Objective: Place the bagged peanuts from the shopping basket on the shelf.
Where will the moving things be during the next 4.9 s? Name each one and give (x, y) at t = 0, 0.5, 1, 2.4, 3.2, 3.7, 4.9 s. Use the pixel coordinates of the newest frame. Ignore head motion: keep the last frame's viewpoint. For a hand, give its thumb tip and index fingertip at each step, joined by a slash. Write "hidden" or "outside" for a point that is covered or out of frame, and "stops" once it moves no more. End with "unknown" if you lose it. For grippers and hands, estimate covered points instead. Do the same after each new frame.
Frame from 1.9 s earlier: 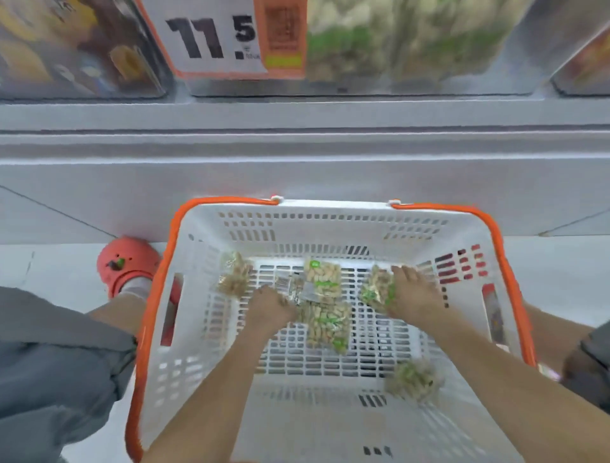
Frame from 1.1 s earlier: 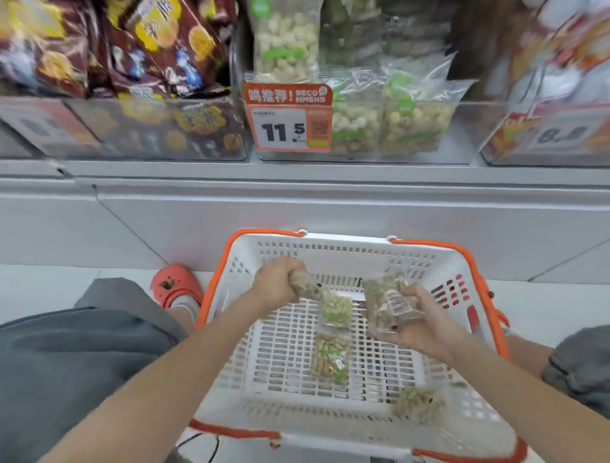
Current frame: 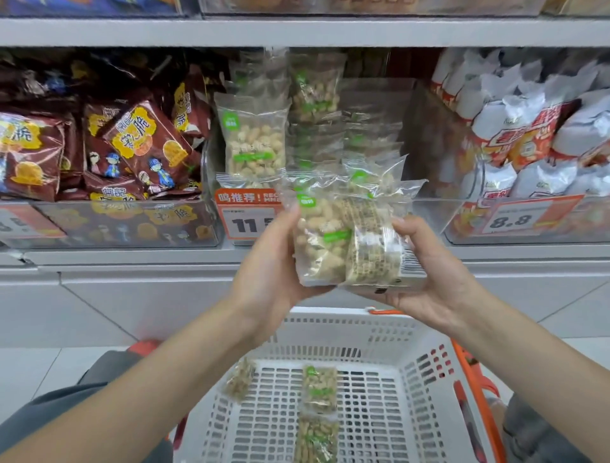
clear peanut bag with green label: (319, 234) (309, 265) (316, 278) (340, 86) (319, 100) stops
clear peanut bag with green label: (381, 243) (340, 271) hidden hidden hidden hidden hidden
clear peanut bag with green label: (238, 379) (238, 379) (238, 379) (238, 379) (238, 379) hidden (288, 369)
clear peanut bag with green label: outside outside outside outside outside outside (379, 455)
left hand: (311, 213)/(334, 210) (367, 297)/(324, 231) (349, 318)/(317, 250) (303, 232)/(272, 200) (302, 238)/(272, 206) (315, 314)/(307, 288) (298, 360)/(296, 367)
right hand: (385, 224)/(360, 227) (343, 243)/(320, 223) (337, 283)/(324, 246) (318, 68)/(378, 43) (314, 107)/(347, 80) (372, 243)/(392, 217) (372, 403)/(377, 425)

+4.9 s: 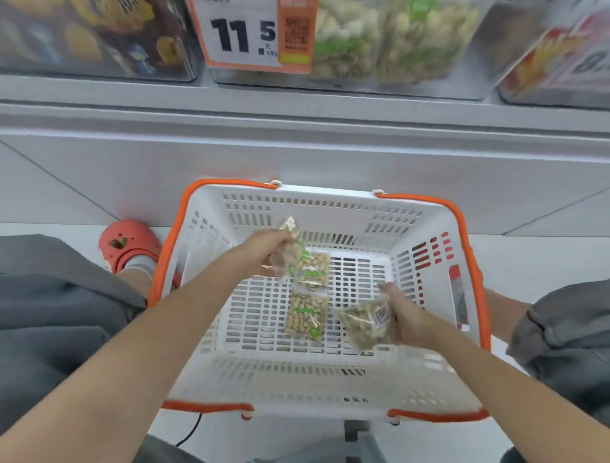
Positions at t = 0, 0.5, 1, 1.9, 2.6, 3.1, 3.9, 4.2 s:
clear peanut bag with green label: (284, 248) (330, 187) (334, 100) (326, 143) (312, 139) hidden hidden hidden
clear peanut bag with green label: (368, 323) (477, 210) outside (481, 105) (412, 177) (358, 91) outside outside
left hand: (295, 240)/(293, 247) (328, 223)/(340, 184) (361, 98)/(371, 97) (320, 173)/(312, 135) (324, 79)/(336, 129) (389, 180)/(328, 96) (330, 33)/(292, 64) (329, 45)/(289, 71)
right hand: (368, 281)/(368, 301) (397, 206)/(408, 204) (385, 152)/(384, 38) (430, 121)/(434, 87) (356, 165)/(342, 76) (352, 99)/(376, 47) outside outside

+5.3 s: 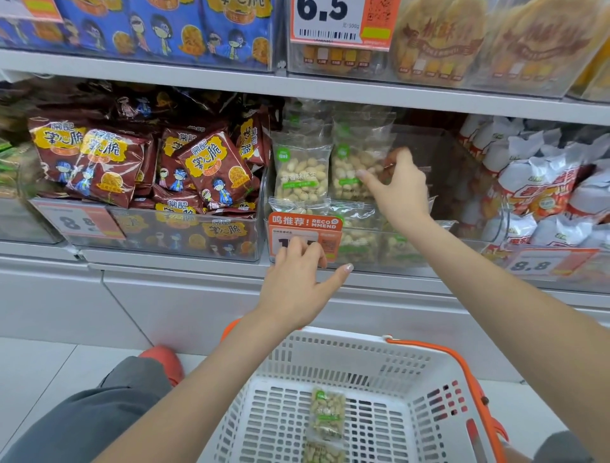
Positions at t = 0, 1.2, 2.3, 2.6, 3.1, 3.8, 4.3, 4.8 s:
clear peanut bag with green label: (359, 168) hidden hidden (368, 137) stops
clear peanut bag with green label: (328, 412) (328, 412) (352, 396) (368, 386) (387, 315) (363, 171) (367, 178) (369, 176)
clear peanut bag with green label: (324, 452) outside (309, 445) (315, 390) (337, 305) (310, 233) (308, 179) (307, 182)
left hand: (346, 263)/(321, 266) outside (316, 451)/(302, 431) (317, 383)/(315, 376) (336, 328)/(332, 296) (300, 217)/(298, 207) (321, 142)/(317, 138) (319, 164)/(313, 140)
right hand: (360, 168)/(384, 165) (338, 436)/(353, 433) (345, 414)/(345, 402) (362, 408)/(361, 384) (388, 315)/(375, 302) (358, 173)/(370, 164) (368, 171)/(389, 174) (376, 173)/(395, 176)

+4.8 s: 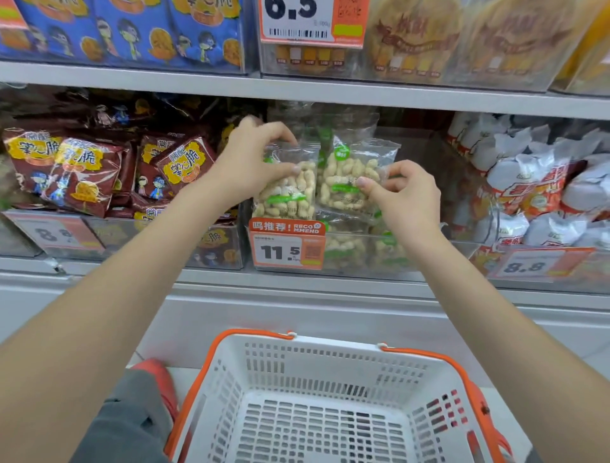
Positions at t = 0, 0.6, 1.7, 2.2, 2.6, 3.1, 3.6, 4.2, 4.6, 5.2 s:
clear peanut bag with green label: (353, 179) (342, 199) (333, 194) (345, 199) stops
left hand: (300, 167)/(294, 143) (312, 196)/(310, 155) (325, 241)/(300, 198) (342, 243)/(335, 185) (340, 243)/(338, 187) (341, 246)/(340, 187) (342, 246)/(341, 186) (338, 250)/(340, 189) (326, 250)/(322, 187) (325, 249)/(323, 187)
right hand: (359, 174)/(379, 178) (342, 206)/(364, 194) (332, 200)/(343, 157) (373, 119)/(366, 148) unknown

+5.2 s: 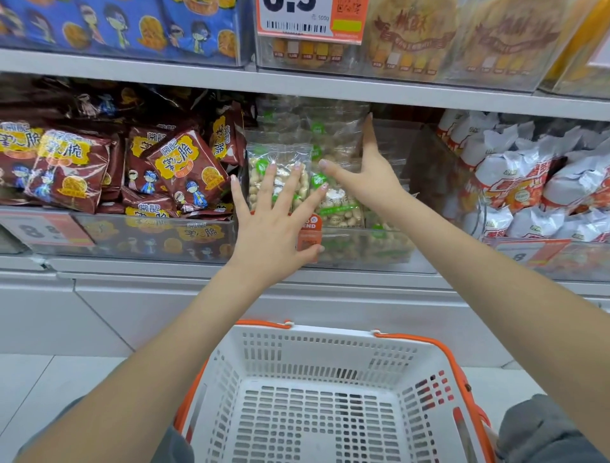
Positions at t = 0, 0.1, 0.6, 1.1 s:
left hand: (321, 243)/(318, 182) (320, 243)/(317, 184) (319, 243)/(319, 185) (284, 282)/(294, 231)
right hand: (319, 159)/(369, 116) (316, 159)/(365, 112) (322, 138)/(343, 138) (355, 248)/(364, 203)

